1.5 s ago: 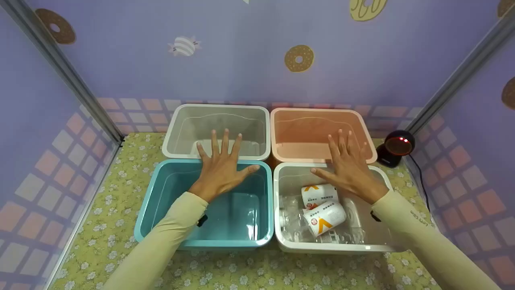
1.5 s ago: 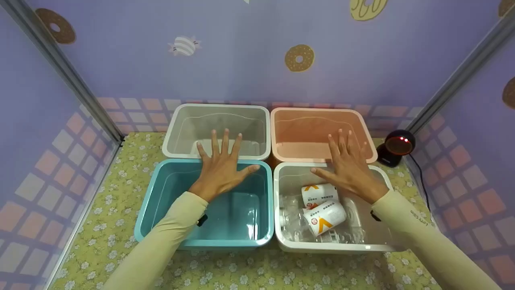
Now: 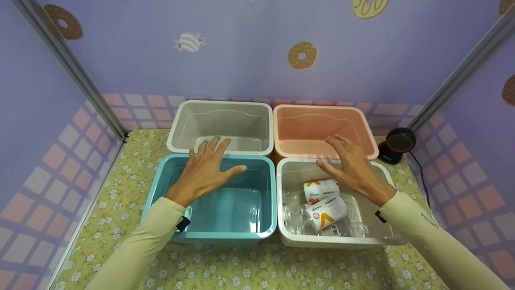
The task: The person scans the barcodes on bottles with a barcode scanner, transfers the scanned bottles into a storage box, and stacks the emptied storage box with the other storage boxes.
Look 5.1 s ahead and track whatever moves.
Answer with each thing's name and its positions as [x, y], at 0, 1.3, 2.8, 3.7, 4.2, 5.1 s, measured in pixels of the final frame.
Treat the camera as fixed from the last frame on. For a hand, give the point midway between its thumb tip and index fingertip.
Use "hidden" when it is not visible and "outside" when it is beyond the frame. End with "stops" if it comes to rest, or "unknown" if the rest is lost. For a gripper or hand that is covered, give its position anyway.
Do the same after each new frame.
left hand: [235, 149] [203, 170] [166, 199] [160, 206] stops
right hand: [318, 147] [311, 164] [301, 189] [309, 212] [308, 215] [318, 209]

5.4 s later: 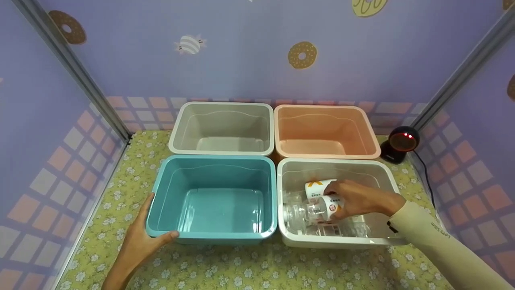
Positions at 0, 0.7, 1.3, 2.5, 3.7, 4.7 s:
clear plastic bottle with white cap and white-orange label: [323, 209] [331, 200] [331, 189] [351, 169] [376, 149] [400, 145]
right hand: [324, 205] [328, 197] [329, 188] [346, 164] [374, 146] [399, 143]

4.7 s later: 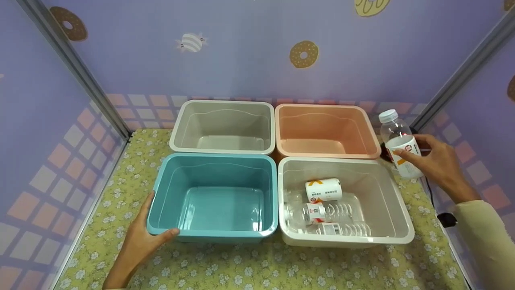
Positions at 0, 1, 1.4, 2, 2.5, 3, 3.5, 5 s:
clear plastic bottle with white cap and white-orange label: [401, 145] [411, 149] [414, 151] [414, 156] [413, 162] [412, 165] [410, 165] [419, 168]
right hand: [400, 142] [409, 146] [412, 148] [410, 155] [409, 160] [407, 163] [405, 165] [410, 163]

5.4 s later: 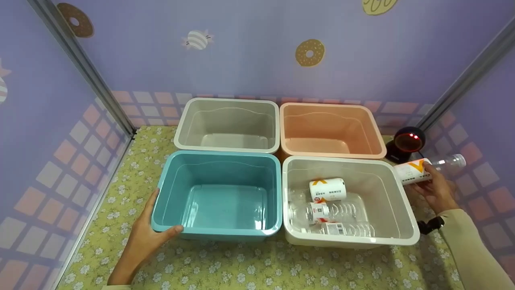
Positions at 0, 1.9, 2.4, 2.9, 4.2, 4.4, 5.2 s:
clear plastic bottle with white cap and white-orange label: [426, 169] [433, 145] [433, 138] [424, 133] [406, 128] [403, 127] [390, 126]
right hand: [417, 163] [426, 142] [428, 134] [423, 131] [403, 127] [400, 126] [388, 126]

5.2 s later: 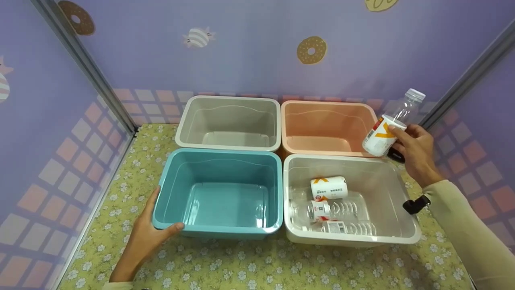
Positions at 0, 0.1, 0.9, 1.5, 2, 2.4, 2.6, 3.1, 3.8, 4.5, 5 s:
clear plastic bottle with white cap and white-orange label: [392, 124] [392, 124] [386, 121] [381, 120] [372, 122] [364, 125] [359, 127] [352, 128] [346, 134] stops
right hand: [390, 124] [389, 123] [384, 120] [378, 120] [369, 121] [362, 124] [358, 125] [350, 128] [343, 131] [338, 132] [339, 134]

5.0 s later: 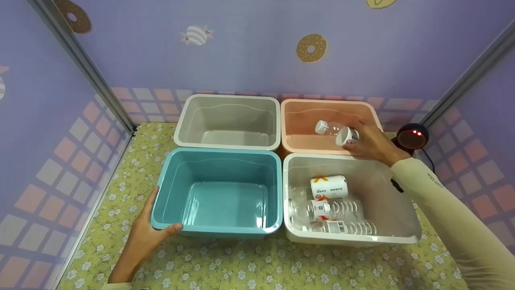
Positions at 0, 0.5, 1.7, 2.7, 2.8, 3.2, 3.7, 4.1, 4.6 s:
clear plastic bottle with white cap and white-orange label: [343, 135] [342, 135] [333, 151] [333, 151] [333, 151] hidden hidden hidden hidden
right hand: [339, 133] [340, 135] [340, 139] [333, 151] [331, 154] [326, 165] [320, 176] [316, 185] [314, 193]

